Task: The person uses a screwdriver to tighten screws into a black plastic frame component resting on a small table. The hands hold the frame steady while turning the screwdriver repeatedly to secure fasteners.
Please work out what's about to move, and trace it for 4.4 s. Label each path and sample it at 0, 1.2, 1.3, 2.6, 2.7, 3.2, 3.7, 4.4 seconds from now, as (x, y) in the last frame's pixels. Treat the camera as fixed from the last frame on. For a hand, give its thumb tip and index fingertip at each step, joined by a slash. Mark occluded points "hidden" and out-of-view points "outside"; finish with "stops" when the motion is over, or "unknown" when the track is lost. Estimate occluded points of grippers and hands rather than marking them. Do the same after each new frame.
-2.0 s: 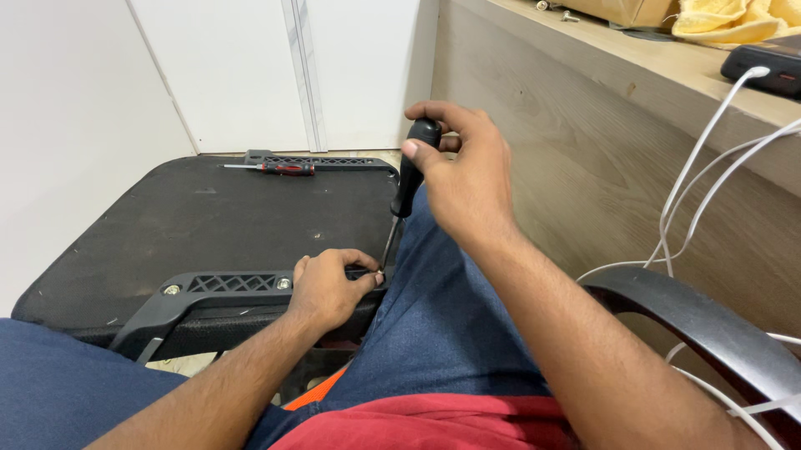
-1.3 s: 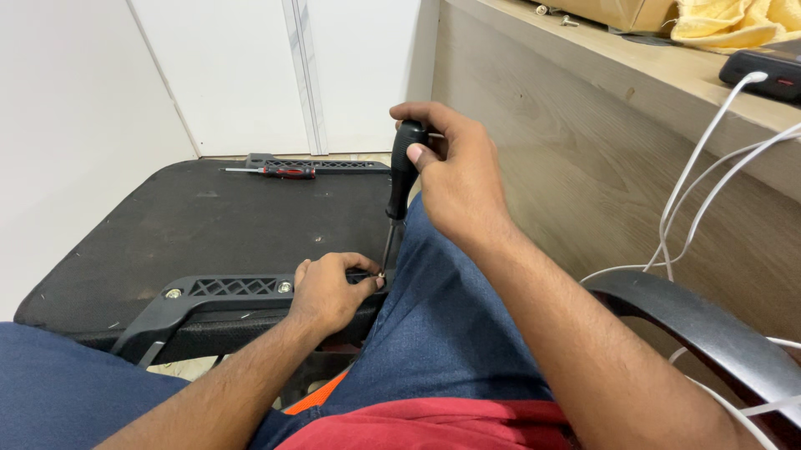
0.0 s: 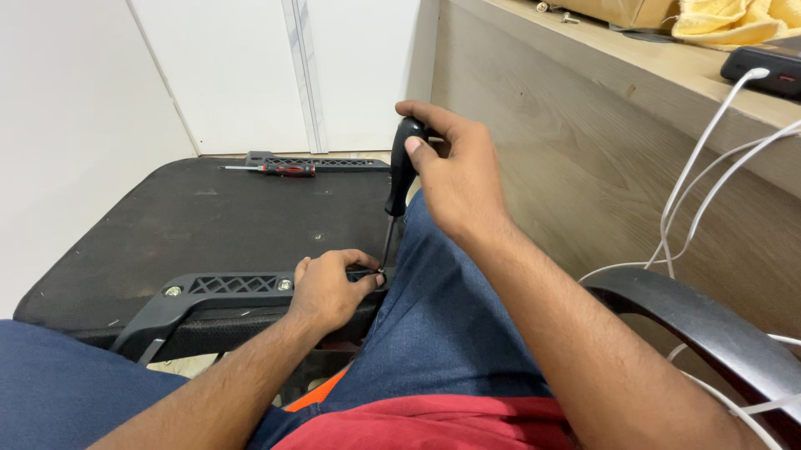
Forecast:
black-handled screwdriver: (399, 188) (395, 188) (395, 188) (443, 165) (455, 192) (371, 255) (367, 257) (319, 221)
black chair seat with armrest frames: (225, 245) (225, 245) (225, 245) (225, 245) (225, 245) (225, 245) (241, 218) (262, 148)
small silver screw: (379, 274) (379, 272) (379, 271) (349, 243) (329, 231) (201, 237) (190, 247) (253, 220)
left hand: (381, 280)/(374, 270) (376, 276)/(377, 269) (376, 275)/(377, 269) (344, 229)/(348, 230) (317, 221)/(329, 218) (199, 220)/(212, 224) (187, 232)/(201, 241) (251, 215)/(249, 223)
right hand: (413, 145)/(400, 111) (402, 142)/(390, 106) (396, 147)/(394, 111) (474, 98)/(475, 115) (486, 109)/(470, 128) (358, 205)/(350, 209) (337, 229)/(336, 237) (293, 254)/(329, 216)

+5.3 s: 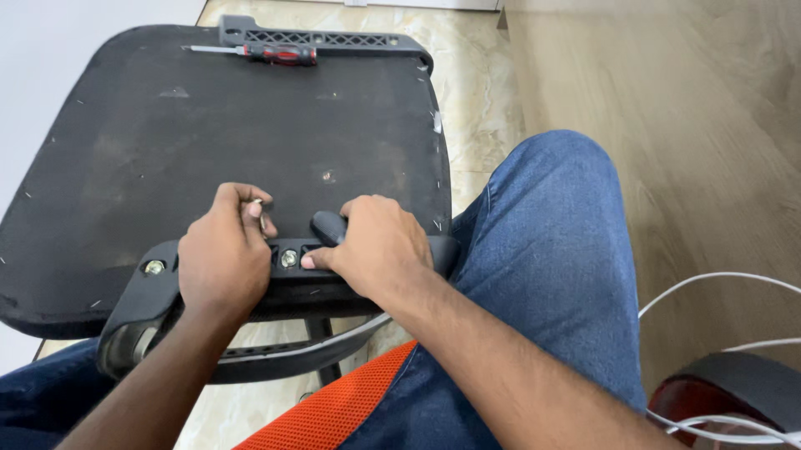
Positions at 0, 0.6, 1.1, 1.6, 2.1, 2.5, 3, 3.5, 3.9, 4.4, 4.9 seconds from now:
black-handled screwdriver: (333, 229) (330, 242) (335, 262) (335, 266) (341, 256) (335, 251) (348, 245) (401, 262) (401, 269) (406, 269) (408, 276)
black chair seat with armrest frames: (244, 169) (234, 193) (227, 226) (236, 238) (234, 233) (240, 225) (231, 227) (236, 234) (234, 235) (232, 232) (228, 227)
small silver screw: (260, 212) (262, 236) (276, 247) (289, 252) (288, 250) (279, 257) (292, 265) (297, 278) (293, 279) (265, 253) (237, 228)
left hand: (252, 205)/(259, 205) (255, 222)/(264, 230) (266, 240)/(272, 239) (281, 243)/(280, 248) (280, 243)/(282, 242) (274, 244)/(271, 240) (290, 253)/(283, 260) (298, 261)/(292, 273) (297, 260)/(293, 265) (278, 250)/(286, 236) (233, 242)/(255, 212)
right hand: (304, 269)/(344, 239) (313, 292)/(363, 253) (320, 310)/(364, 265) (327, 313)/(363, 278) (344, 297)/(371, 271) (365, 279)/(364, 261) (373, 281)/(376, 258) (379, 286)/(386, 257) (373, 294)/(379, 272) (380, 289)/(386, 271) (387, 293)/(394, 270)

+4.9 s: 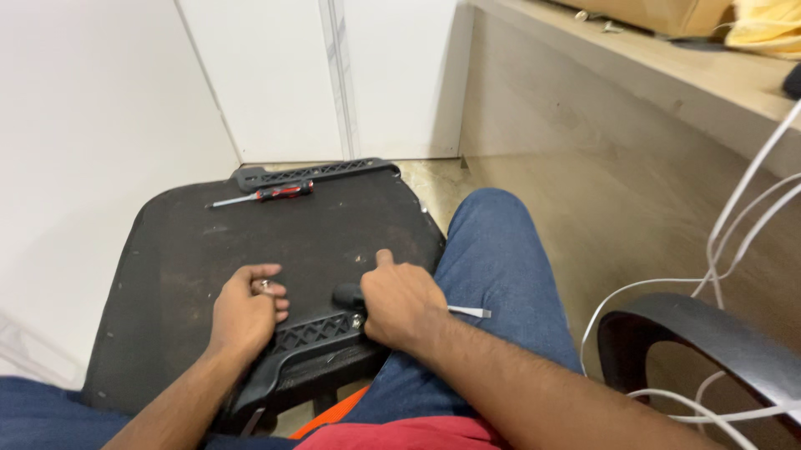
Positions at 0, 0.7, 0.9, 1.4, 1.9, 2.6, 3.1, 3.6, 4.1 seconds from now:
black-handled screwdriver: (398, 302) (317, 191) (342, 170) (358, 212) (365, 228) (371, 231) (355, 234) (345, 239) (341, 240)
left hand: (261, 295)/(277, 273) (263, 276)/(280, 280) (261, 285)/(284, 285) (287, 331)/(292, 315) (294, 323)/(289, 312) (344, 314)/(341, 306) (343, 314)/(339, 315) (340, 319)/(333, 314) (341, 314)/(332, 309)
right hand: (382, 317)/(387, 300) (319, 214)/(330, 178) (319, 185)/(349, 167) (357, 219)/(390, 146) (358, 230)/(381, 166) (361, 234)/(396, 175) (336, 195)/(351, 154) (326, 207)/(335, 180) (315, 209)/(325, 171)

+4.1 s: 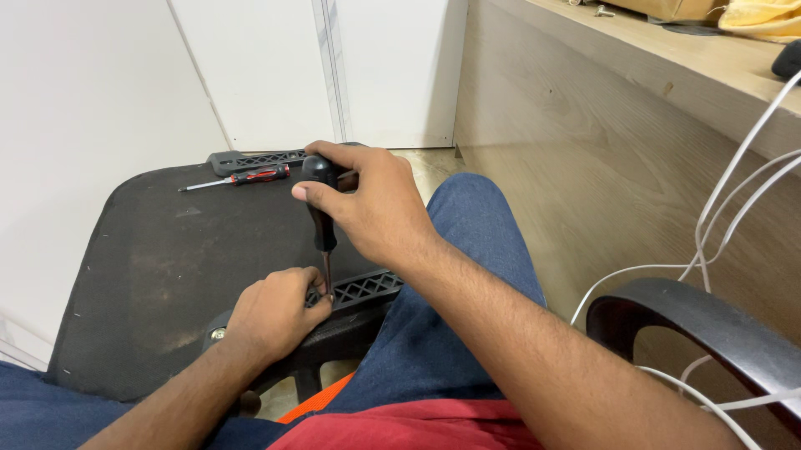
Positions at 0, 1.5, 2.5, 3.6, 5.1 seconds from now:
black-handled screwdriver: (324, 222) (359, 217) (355, 220) (322, 232) (339, 237)
left hand: (326, 300)/(317, 295) (318, 303)/(323, 293) (331, 302)/(317, 300) (330, 307)/(316, 299) (333, 323)/(318, 311)
right hand: (297, 190)/(308, 152) (363, 165)/(370, 147) (352, 177)/(355, 152) (302, 206)/(283, 170) (316, 199)/(326, 168)

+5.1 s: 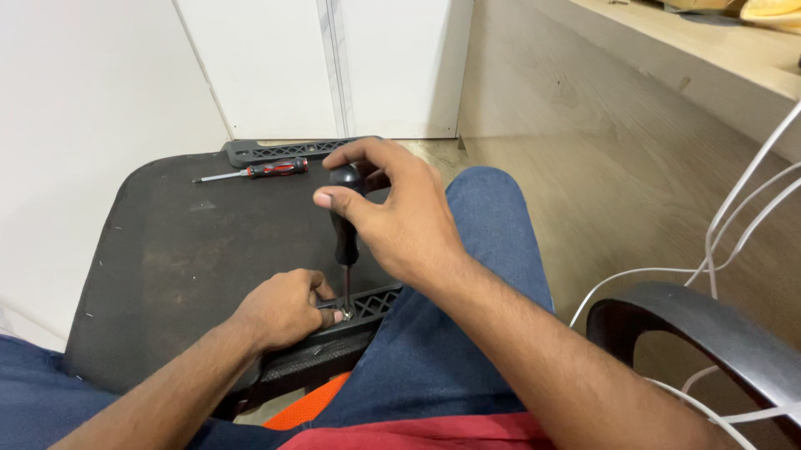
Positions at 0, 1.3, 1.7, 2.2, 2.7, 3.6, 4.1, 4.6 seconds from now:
left hand: (338, 320)/(323, 307) (286, 260)/(297, 260) (276, 270)/(304, 265) (348, 312)/(336, 298) (347, 309)/(333, 296) (349, 305)/(335, 303) (343, 313)/(336, 281) (342, 315)/(332, 289)
right hand: (321, 197)/(332, 164) (333, 187)/(320, 152) (324, 199)/(324, 172) (318, 199)/(324, 162) (315, 185)/(311, 156) (333, 183)/(322, 148) (319, 201)/(322, 172) (316, 207)/(311, 177)

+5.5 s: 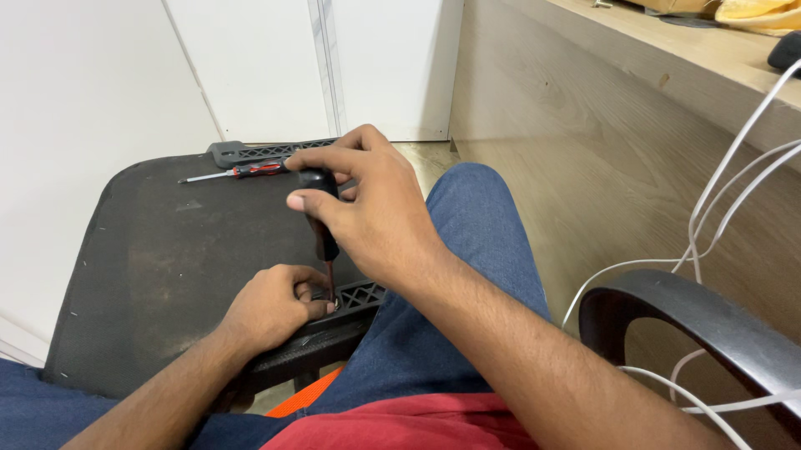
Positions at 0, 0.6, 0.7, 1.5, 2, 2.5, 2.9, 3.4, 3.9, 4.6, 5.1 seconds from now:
small silver screw: hidden hidden hidden hidden hidden hidden hidden hidden hidden (271, 258) (275, 289)
left hand: (328, 313)/(324, 293) (328, 311)/(325, 303) (330, 310)/(323, 306) (331, 311)/(321, 304) (333, 312)/(325, 300) (332, 310)/(320, 303) (333, 311)/(321, 305) (263, 263)/(258, 264) (256, 263)/(258, 264) (264, 256)/(269, 227) (249, 279)/(279, 253)
right hand: (300, 198)/(292, 167) (304, 198)/(293, 167) (310, 185)/(284, 131) (287, 205)/(288, 163) (287, 206)/(285, 168) (283, 208)/(286, 170) (319, 190)/(295, 159) (335, 177)/(302, 147) (306, 188)/(300, 148) (334, 184)/(310, 132) (312, 188)/(306, 147)

